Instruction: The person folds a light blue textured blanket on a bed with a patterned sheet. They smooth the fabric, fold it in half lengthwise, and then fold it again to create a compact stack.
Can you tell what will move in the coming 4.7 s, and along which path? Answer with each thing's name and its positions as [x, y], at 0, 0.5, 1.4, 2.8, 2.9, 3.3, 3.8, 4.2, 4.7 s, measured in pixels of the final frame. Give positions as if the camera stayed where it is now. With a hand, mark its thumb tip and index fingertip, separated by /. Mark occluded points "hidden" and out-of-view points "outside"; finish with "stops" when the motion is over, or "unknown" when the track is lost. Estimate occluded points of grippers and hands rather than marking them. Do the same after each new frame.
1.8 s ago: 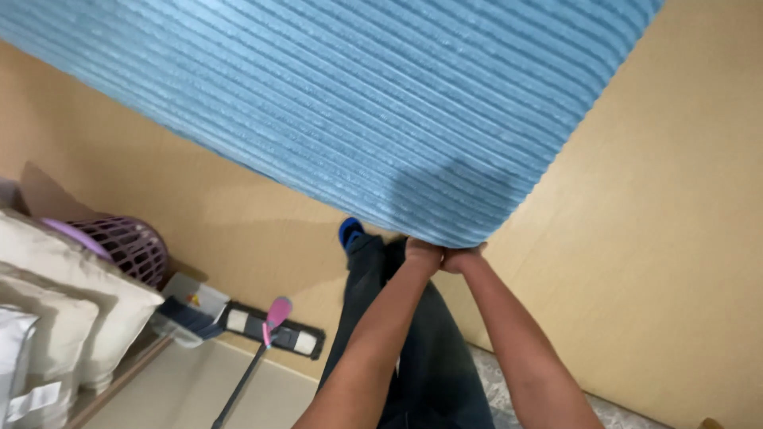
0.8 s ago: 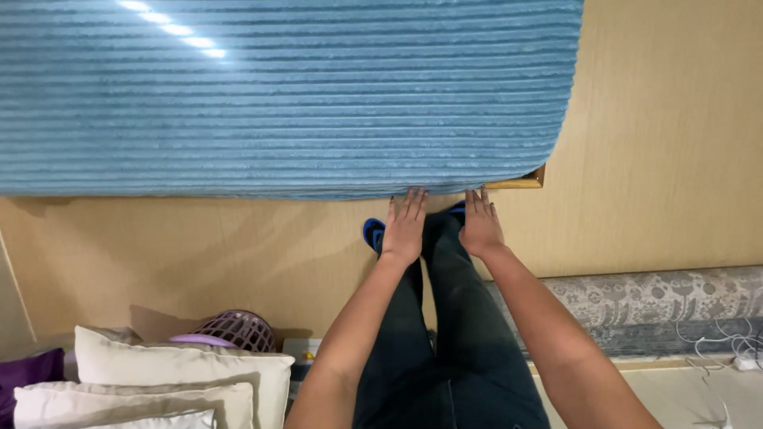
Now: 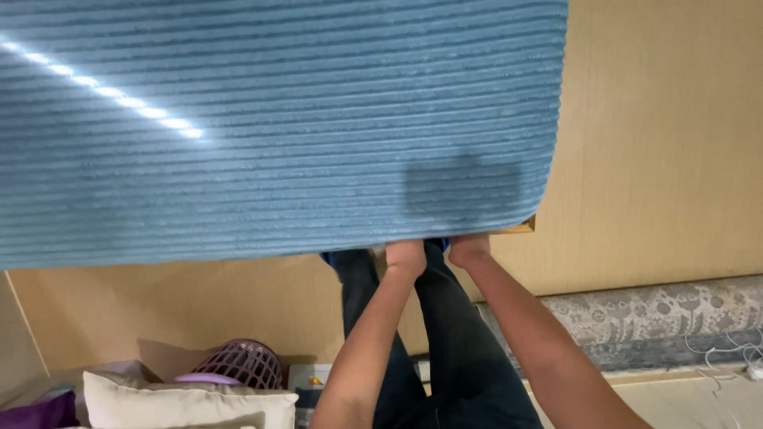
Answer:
light blue ribbed blanket: [280, 125] [203, 85] [229, 132] [232, 67] [233, 47] [285, 27] [320, 44] [334, 75] [332, 68]
left hand: [418, 240]/[414, 223] [346, 265]/[359, 240] [335, 266]/[351, 246] [330, 259]/[339, 234] [332, 257]/[340, 228] [316, 270]/[342, 237] [332, 263]/[353, 238] [342, 273]/[357, 241] [388, 264]/[404, 241]
right hand: [451, 239]/[451, 212] [437, 245]/[455, 216] [379, 255]/[398, 234] [360, 262]/[380, 231] [351, 261]/[373, 234] [338, 247]/[366, 235] [354, 229]/[372, 218] [346, 244]/[358, 232] [393, 234]/[401, 225]

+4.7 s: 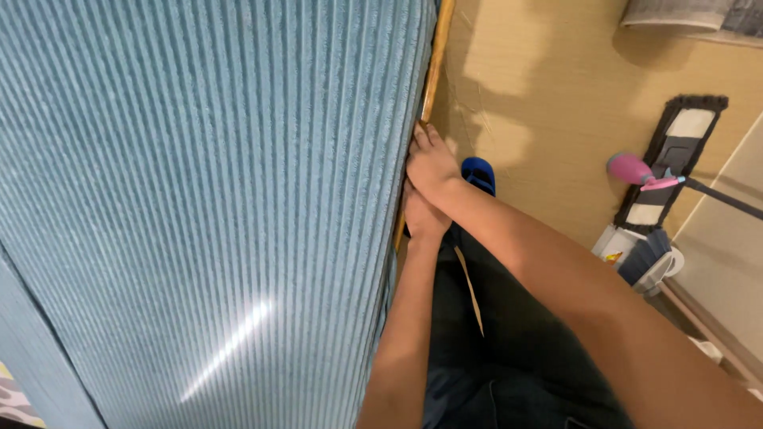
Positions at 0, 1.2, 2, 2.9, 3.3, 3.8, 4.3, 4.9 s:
light blue ribbed blanket: [215, 203] [219, 297] [232, 321] [275, 351] [269, 348] [265, 348] [255, 344] [236, 350]
left hand: [448, 184]/[427, 157] [415, 302]/[390, 282] [409, 298]/[380, 274] [419, 317]/[383, 304] [409, 292]/[389, 276] [410, 320]/[383, 301] [406, 348]/[374, 331] [408, 315]/[387, 302]
right hand: [415, 168]/[412, 151] [403, 294]/[391, 269] [406, 288]/[394, 268] [413, 272]/[393, 247] [405, 302]/[384, 279] [398, 301]/[382, 283] [407, 304]/[387, 274] [391, 347]/[381, 324]

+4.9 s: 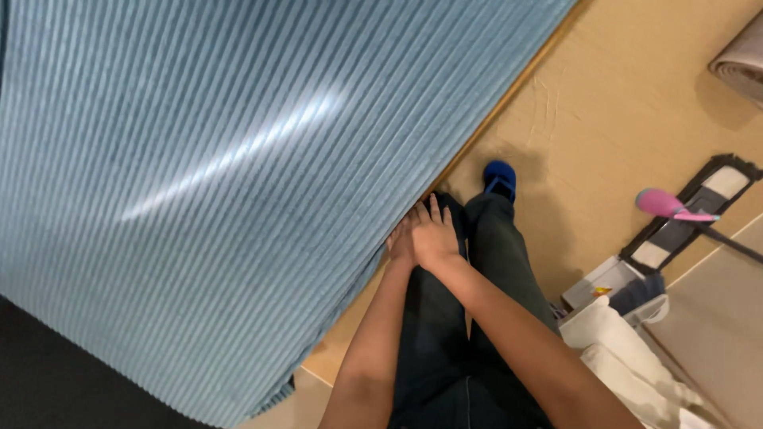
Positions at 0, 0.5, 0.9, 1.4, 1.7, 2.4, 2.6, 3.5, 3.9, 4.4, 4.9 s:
light blue ribbed blanket: [227, 167] [244, 184] [243, 186] [231, 174] [229, 171] [203, 190] [202, 193] [233, 236] [225, 261] [221, 265] [237, 255]
left hand: [422, 228]/[404, 207] [415, 254]/[400, 221] [422, 252]/[408, 230] [423, 248]/[395, 221] [421, 241]/[403, 215] [381, 300]/[373, 261] [385, 293]/[369, 254] [387, 277]/[369, 248] [379, 317]/[353, 289] [362, 308]/[340, 286] [363, 301]/[342, 278]
right hand: [412, 232]/[410, 205] [404, 247]/[401, 220] [392, 250]/[392, 228] [388, 228]/[392, 209] [392, 215]/[389, 190] [394, 253]/[393, 232] [385, 264]/[378, 243] [386, 279]/[379, 258] [379, 306]/[368, 278] [359, 312]/[353, 279] [357, 284]/[349, 262]

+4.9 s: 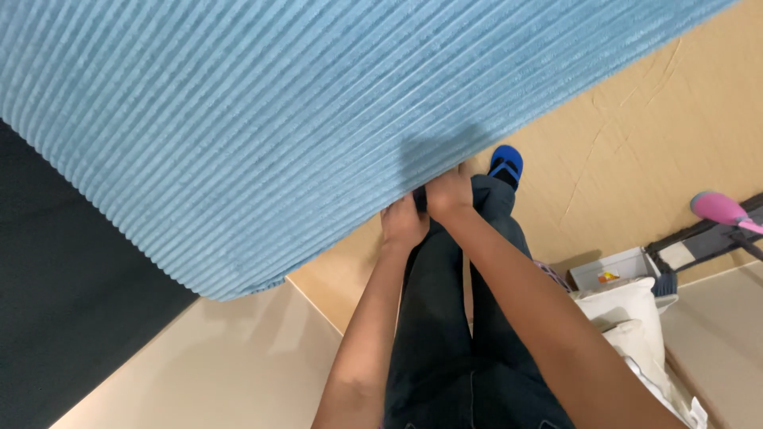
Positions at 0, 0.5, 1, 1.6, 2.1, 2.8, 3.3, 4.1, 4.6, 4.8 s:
light blue ribbed blanket: [292, 107] [291, 121] [298, 132] [302, 135] [278, 145] [284, 160] [299, 156] [305, 140] [296, 158] [298, 159]
left hand: [424, 213]/[407, 179] [428, 224]/[409, 188] [424, 215]/[401, 186] [426, 212]/[401, 182] [347, 266]/[345, 237] [354, 259]/[338, 233] [357, 257]/[339, 227] [360, 234]/[342, 212] [357, 287]/[350, 255] [348, 263]/[331, 235]
right hand: [428, 191]/[425, 162] [430, 201]/[431, 177] [434, 200]/[424, 174] [432, 208]/[423, 175] [378, 262]/[374, 227] [372, 238]/[362, 215] [364, 227]/[366, 220] [373, 245]/[358, 218] [356, 264]/[342, 243] [385, 241]/[374, 209]

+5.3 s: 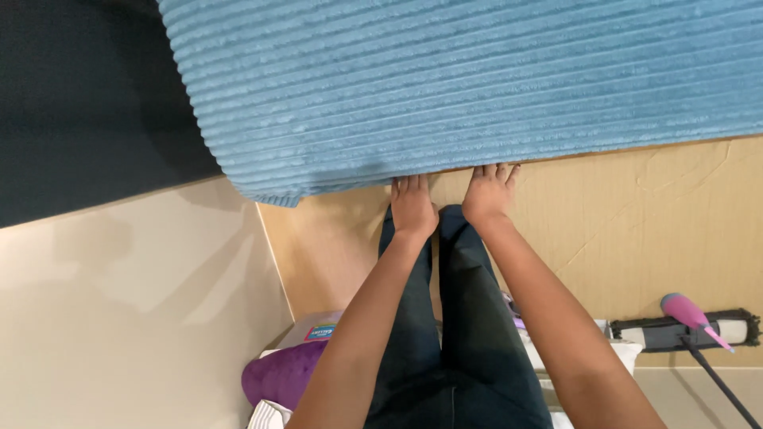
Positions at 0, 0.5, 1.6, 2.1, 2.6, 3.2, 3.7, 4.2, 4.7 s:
light blue ribbed blanket: [435, 86] [430, 85] [389, 67] [378, 48] [342, 39] [346, 32] outside outside outside
left hand: [429, 202]/[419, 166] [424, 199]/[418, 159] [357, 214]/[358, 177] [378, 185]/[376, 161] [364, 205]/[366, 177] [333, 239]/[347, 216] [303, 214]/[316, 194] [319, 221]/[344, 210] [346, 214]/[367, 177]
right hand: [475, 190]/[485, 152] [476, 195]/[483, 161] [381, 205]/[386, 174] [369, 169]/[384, 147] [339, 249]/[348, 206] [356, 277]/[354, 259] [314, 197]/[325, 181] [315, 192]/[331, 178] [297, 264]/[312, 245]

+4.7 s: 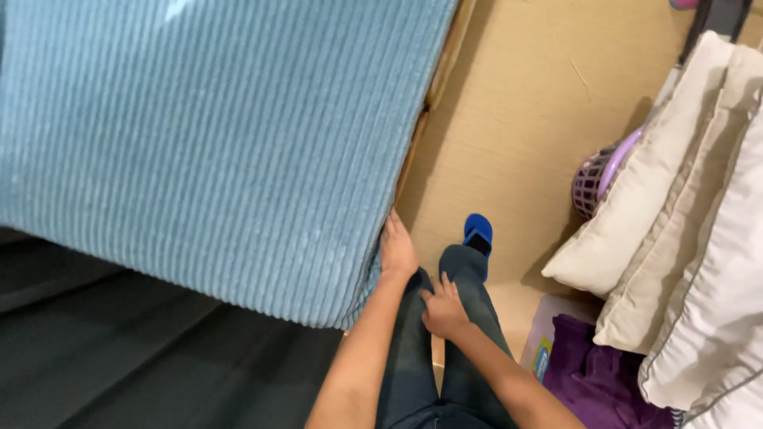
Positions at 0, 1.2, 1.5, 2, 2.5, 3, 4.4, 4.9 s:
light blue ribbed blanket: [227, 137] [226, 152] [233, 161] [240, 183] [240, 186] [244, 173] [240, 177] [261, 181]
left hand: [408, 245]/[386, 208] [373, 301]/[367, 276] [368, 320]/[362, 305] [389, 316]/[368, 290] [385, 313]/[362, 276] [388, 311]/[360, 278] [404, 270]/[371, 251] [395, 268]/[377, 253]
right hand: [430, 314]/[421, 292] [382, 279]/[384, 260] [381, 262]/[391, 240] [380, 260]/[379, 252] [378, 227]/[356, 229] [402, 244]/[400, 239] [393, 244]/[388, 225] [387, 233]/[378, 213]

